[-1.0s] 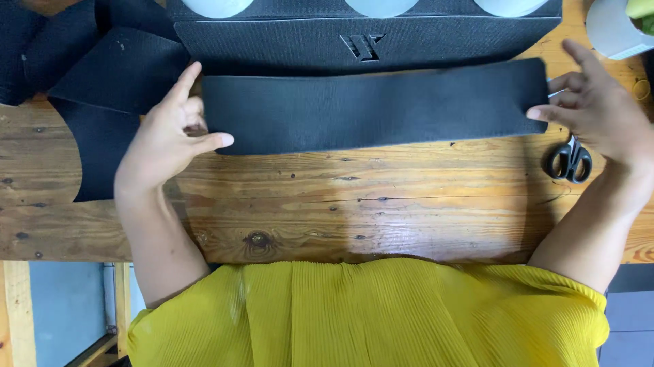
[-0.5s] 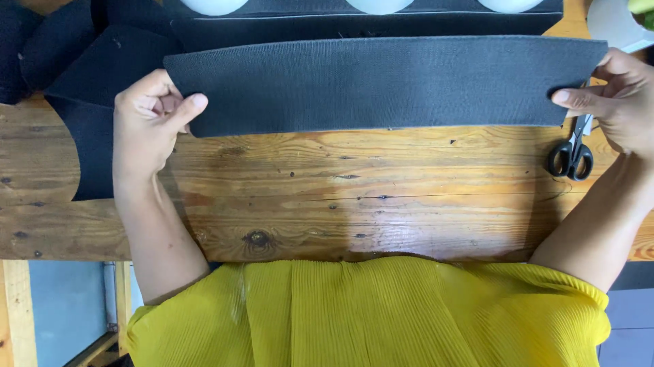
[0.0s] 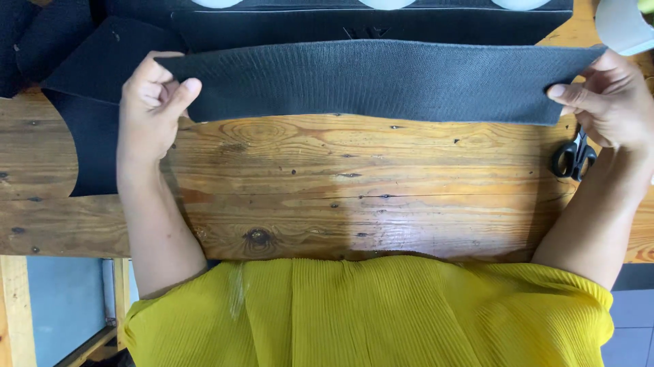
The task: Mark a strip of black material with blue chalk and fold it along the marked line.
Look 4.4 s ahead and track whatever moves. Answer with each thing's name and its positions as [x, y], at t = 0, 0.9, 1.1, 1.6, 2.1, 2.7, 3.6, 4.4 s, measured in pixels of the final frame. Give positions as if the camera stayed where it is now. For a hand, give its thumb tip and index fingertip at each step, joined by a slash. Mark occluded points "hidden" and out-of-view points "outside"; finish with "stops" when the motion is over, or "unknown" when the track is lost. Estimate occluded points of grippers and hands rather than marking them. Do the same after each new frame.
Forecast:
long black textured strip: [376, 80] [379, 87] [383, 96] [378, 88] [373, 98] [376, 81] stops
left hand: [197, 80]/[189, 69] [190, 81]/[185, 66] [198, 89]/[200, 85] [204, 86]/[198, 60] [196, 86]/[193, 82] [206, 81]/[200, 53] [200, 76]/[195, 51] [207, 80]/[206, 50]
right hand: [552, 93]/[559, 59] [569, 88]/[579, 72] [563, 81]/[566, 83] [564, 86]/[575, 69] [552, 86]/[550, 74] [543, 89]/[559, 39] [549, 92]/[572, 77] [559, 79]/[566, 69]

